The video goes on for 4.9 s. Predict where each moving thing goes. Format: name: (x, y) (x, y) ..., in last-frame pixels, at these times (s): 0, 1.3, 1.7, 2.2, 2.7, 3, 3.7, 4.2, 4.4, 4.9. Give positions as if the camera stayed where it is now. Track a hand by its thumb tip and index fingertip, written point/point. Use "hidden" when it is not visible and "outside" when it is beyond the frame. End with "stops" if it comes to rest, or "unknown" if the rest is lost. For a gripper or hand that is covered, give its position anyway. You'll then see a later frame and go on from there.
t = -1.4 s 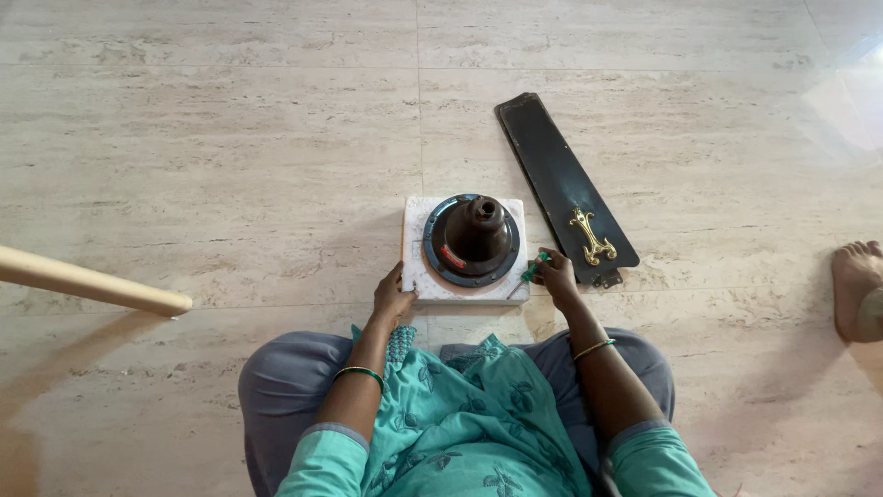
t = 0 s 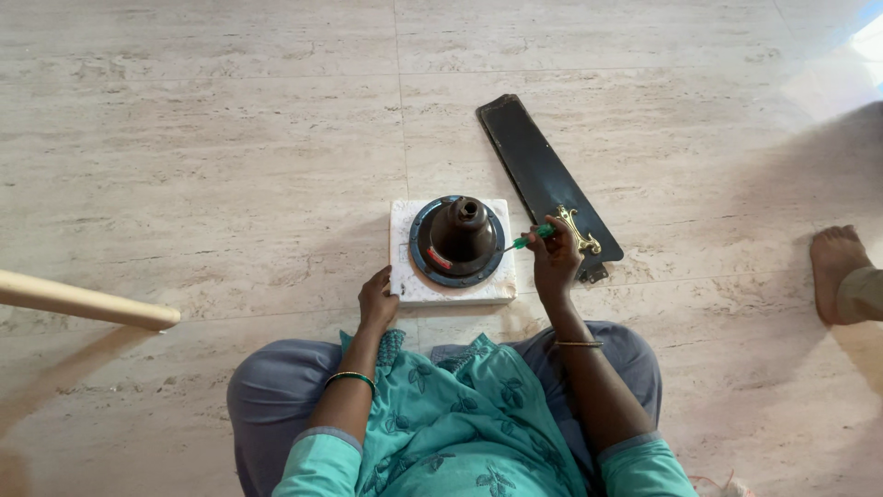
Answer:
green-handled screwdriver: (526, 240) (523, 262) (529, 258) (520, 258) stops
left hand: (393, 294)/(388, 266) (430, 315)/(420, 311) (427, 322)/(414, 303) (427, 323)/(413, 304) (427, 323)/(413, 305) (428, 323)/(413, 305) (430, 323)/(413, 303) (429, 324)/(412, 303) (428, 322)/(413, 302) (469, 333)/(463, 308)
right hand: (532, 233)/(544, 217) (530, 246)/(533, 237) (535, 254)/(546, 239) (518, 252)/(537, 245) (503, 252)/(521, 241) (507, 256)/(509, 240) (510, 259)/(520, 251) (516, 260)/(518, 246) (522, 267)/(525, 252) (520, 263)/(523, 245)

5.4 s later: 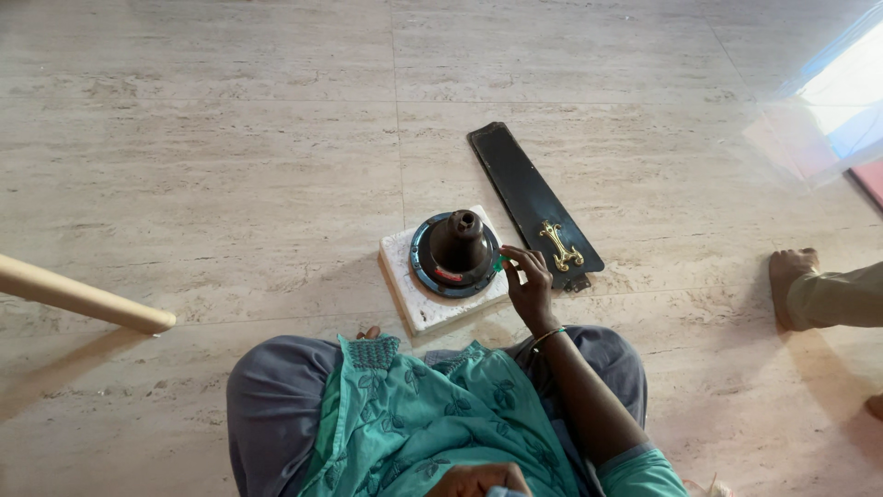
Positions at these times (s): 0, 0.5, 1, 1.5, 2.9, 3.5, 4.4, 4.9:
green-handled screwdriver: (501, 262) (503, 269) (493, 269) (493, 272) (499, 266) (504, 267) (494, 267) (481, 267)
left hand: (532, 433)/(548, 397) (489, 367)/(513, 343) (522, 386)/(547, 372) (518, 394)/(539, 391) (384, 316)/(382, 316) (428, 344)/(398, 288) (438, 328)/(409, 280) (415, 326)/(400, 275)
right hand: (503, 262)/(502, 250) (500, 263)/(500, 253) (500, 258)/(498, 251) (495, 266)/(495, 259) (497, 266)/(500, 254) (507, 263)/(510, 247) (495, 265)/(494, 251) (478, 269)/(479, 261)

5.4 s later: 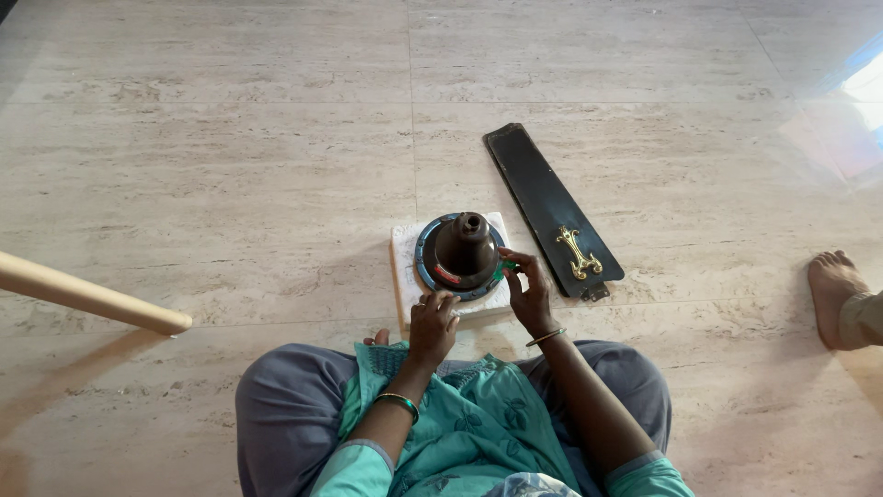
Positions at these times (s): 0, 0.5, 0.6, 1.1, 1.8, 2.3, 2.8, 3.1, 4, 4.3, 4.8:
green-handled screwdriver: (502, 268) (498, 273) (496, 273) (512, 269) (526, 270) (523, 274) (524, 273) (524, 272) (526, 274) (526, 276) (509, 278)
left hand: (458, 320)/(458, 297) (486, 300)/(485, 279) (488, 297)/(488, 279) (487, 292)/(489, 283) (485, 286)/(485, 288) (487, 284)/(482, 289) (489, 285)/(486, 285) (490, 286)/(488, 283) (486, 286)/(499, 278) (485, 285)/(486, 282) (449, 299)/(443, 299)
right hand: (502, 268)/(509, 258) (504, 271)/(501, 260) (502, 275)/(503, 264) (522, 269)/(523, 254) (537, 268)/(542, 253) (534, 271)/(539, 256) (533, 270)/(538, 256) (534, 270)/(538, 256) (535, 271)/(539, 257) (534, 273)/(538, 260) (517, 277)/(524, 263)

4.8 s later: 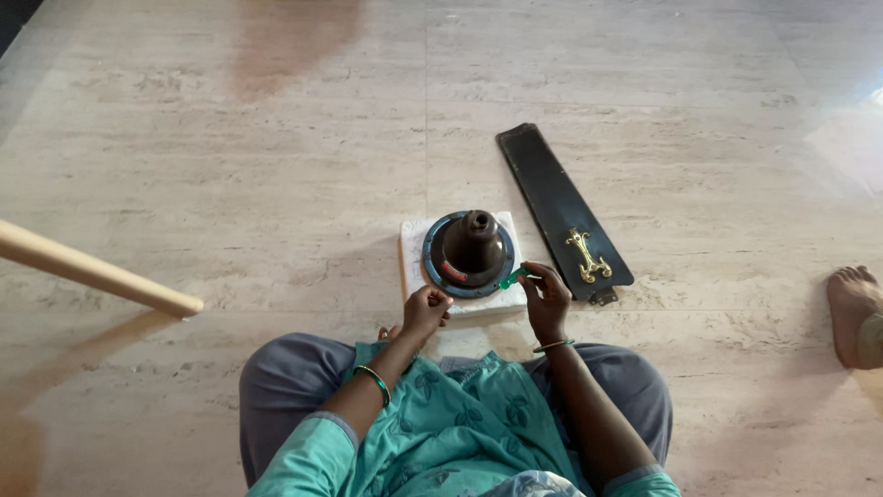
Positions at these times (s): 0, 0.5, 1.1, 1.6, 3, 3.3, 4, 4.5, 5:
green-handled screwdriver: (510, 279) (495, 278) stops
left hand: (451, 299)/(446, 299) (426, 303)/(424, 299) (419, 298)/(421, 295) (441, 311)/(434, 280) (434, 313)/(436, 279) (433, 314)/(435, 279) (430, 317)/(435, 281) (515, 387)/(505, 370) (516, 364)/(507, 355)
right hand: (519, 278)/(526, 264) (506, 274)/(512, 260) (502, 278)/(503, 264) (489, 272)/(501, 262) (488, 276)/(484, 257) (490, 281)/(489, 260) (500, 284)/(503, 278) (488, 275)/(497, 273) (476, 274)/(485, 269)

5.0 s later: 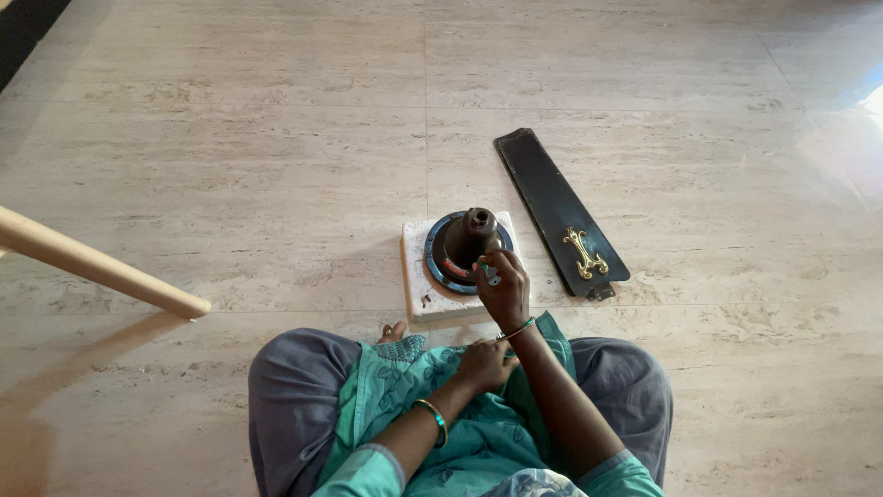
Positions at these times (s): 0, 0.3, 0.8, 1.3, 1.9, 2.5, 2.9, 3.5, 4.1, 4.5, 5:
left hand: (516, 360)/(507, 352) (515, 367)/(495, 375) (496, 375)/(486, 380) (390, 289)/(387, 289) (407, 305)/(400, 300) (407, 307)/(401, 301) stops
right hand: (476, 267)/(485, 262) (477, 269)/(487, 273) (485, 275)/(487, 265) (509, 278)/(508, 266) (488, 282)/(493, 269) (492, 273)/(493, 263) (500, 274)/(499, 265) (490, 280)/(491, 267) (486, 280)/(491, 272) (482, 283)/(488, 272) (491, 276)/(498, 266)

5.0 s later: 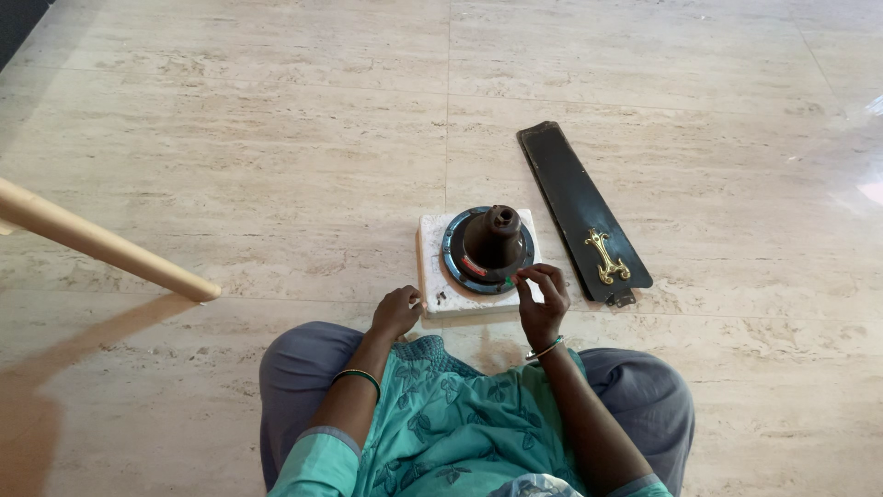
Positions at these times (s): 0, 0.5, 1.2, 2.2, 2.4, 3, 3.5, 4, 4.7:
green-handled screwdriver: (509, 283) (514, 275) (510, 283) (511, 278) (513, 277) (527, 277) (552, 279) (558, 277) (565, 279)
left hand: (425, 305)/(416, 297) (423, 305)/(416, 296) (425, 308)/(417, 296) (496, 299)/(502, 278) (495, 286)/(500, 284) (494, 293)/(495, 284) (435, 282)/(433, 279) (438, 284)/(436, 284) (460, 315)/(425, 263)
right hand: (514, 276)/(523, 266) (517, 277)/(521, 262) (515, 276)/(518, 266) (520, 278)/(520, 264) (514, 283)/(519, 267) (544, 277)/(544, 266) (572, 278)/(578, 264) (585, 269)/(593, 261) (591, 269)/(597, 260)

